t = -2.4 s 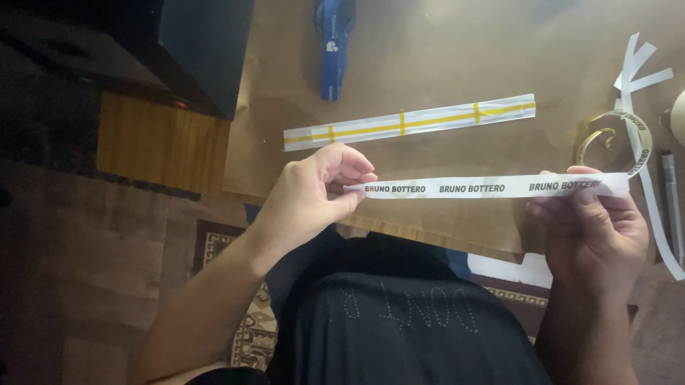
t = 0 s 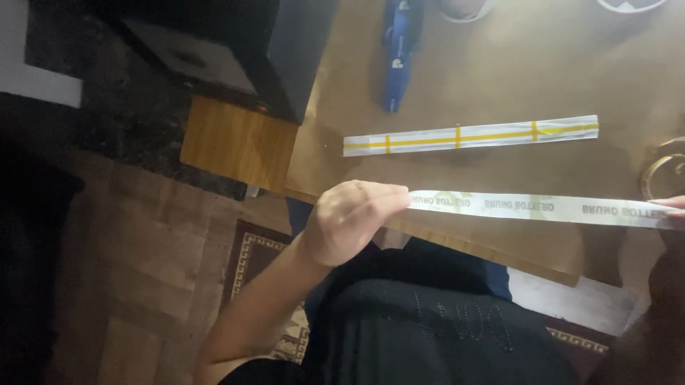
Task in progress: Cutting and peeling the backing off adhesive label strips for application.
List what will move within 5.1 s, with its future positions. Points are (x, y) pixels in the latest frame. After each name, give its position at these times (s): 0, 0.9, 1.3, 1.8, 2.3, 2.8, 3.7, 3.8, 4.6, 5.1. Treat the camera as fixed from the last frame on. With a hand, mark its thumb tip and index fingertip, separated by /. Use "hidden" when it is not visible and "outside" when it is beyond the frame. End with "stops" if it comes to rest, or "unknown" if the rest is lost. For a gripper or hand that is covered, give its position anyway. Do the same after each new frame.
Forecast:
white ribbon printed BRUNO BOTTERO: (535, 206) (502, 194) stops
printed white mug: (466, 9) (466, 9) (466, 9) (466, 9) outside outside outside outside outside outside
left hand: (399, 206)/(410, 200) (385, 189)/(383, 175) (376, 185)/(373, 174) (358, 178)/(360, 173) (357, 181)/(360, 176) (365, 178)/(366, 172) (364, 174)/(366, 170) (364, 174)/(366, 169) (371, 169)/(371, 166) (379, 168)/(377, 161)
right hand: (655, 216)/(644, 209) (625, 197)/(628, 188) outside/(683, 124) outside outside outside outside outside outside outside

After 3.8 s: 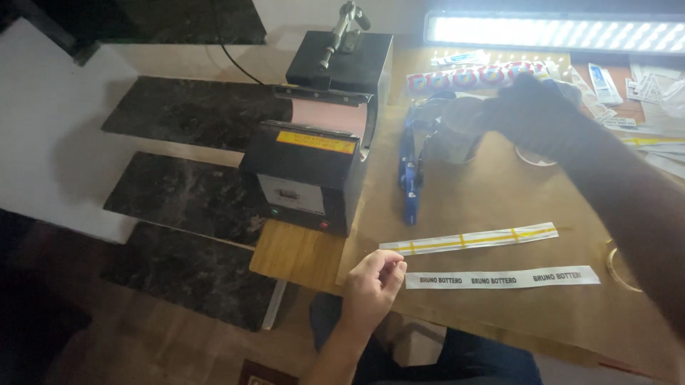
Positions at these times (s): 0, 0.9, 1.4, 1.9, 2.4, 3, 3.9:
blue lanyard: (410, 163) (410, 163) (410, 163) (412, 137) (413, 136) (413, 133) (421, 125)
printed white mug: (458, 129) (456, 134) (453, 122) (459, 115) (454, 116) (448, 118) (450, 125)
left hand: (400, 264)/(400, 262) (405, 261)/(404, 260) (410, 261)/(408, 256) (429, 187)/(415, 165) (414, 178)/(412, 177) (425, 183)/(412, 178) (395, 156)/(398, 151)
right hand: (498, 116)/(493, 136) (461, 126)/(455, 136) (492, 114)/(458, 113) (510, 129)/(512, 130) (458, 91)/(470, 102) (467, 115)/(467, 98) (577, 228)/(579, 203)

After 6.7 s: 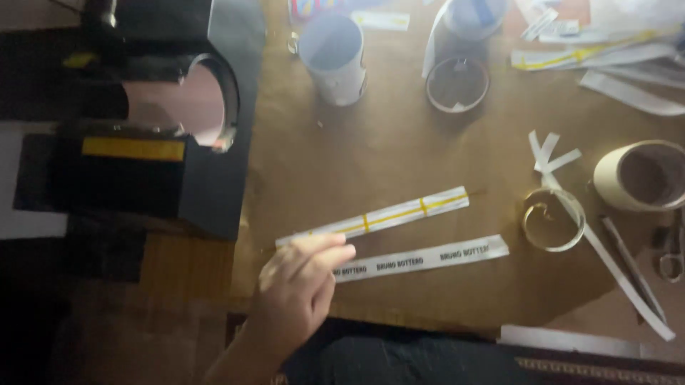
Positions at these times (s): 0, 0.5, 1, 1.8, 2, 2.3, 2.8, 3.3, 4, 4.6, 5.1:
white ribbon printed BRUNO BOTTERO: (409, 261) (409, 261) (399, 267) (403, 272) (399, 273) stops
left hand: (325, 260)/(351, 255) (285, 281)/(303, 270) (321, 294)/(316, 271) (321, 289)/(318, 264) (319, 289)/(316, 265) (320, 291)/(314, 263) (317, 298)/(302, 263) (318, 305)/(300, 269) (318, 295)/(300, 277) (314, 289)/(302, 280) (310, 284)/(304, 288)

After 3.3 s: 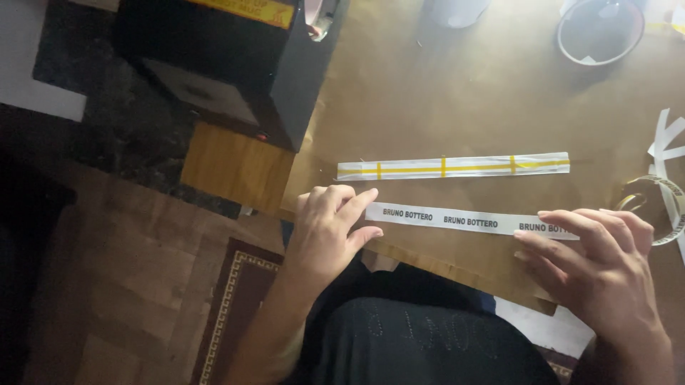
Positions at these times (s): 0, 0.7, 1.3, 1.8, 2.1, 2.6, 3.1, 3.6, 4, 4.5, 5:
white ribbon printed BRUNO BOTTERO: (478, 222) (474, 221) (478, 220) (479, 217) (476, 215) (479, 219) (479, 224) (480, 216) (497, 126) (483, 129) (486, 117)
left hand: (379, 236)/(373, 194) (382, 226)/(372, 202) (381, 218)/(376, 204) (384, 212)/(379, 213) (378, 212)/(383, 218) (377, 219)/(383, 229) (384, 220)/(377, 239) (379, 213)/(380, 207) (393, 133)/(398, 121) (372, 126)/(382, 120) (377, 115)/(380, 116)
right hand: (519, 247)/(523, 242) (524, 237)/(535, 214) (534, 229)/(538, 215) (541, 224)/(542, 220) (574, 206)/(564, 233) (564, 208)/(568, 239) (563, 214)/(567, 242) (558, 220)/(563, 215) (586, 136)/(585, 127) (584, 126)/(588, 122) (572, 117)/(591, 115)

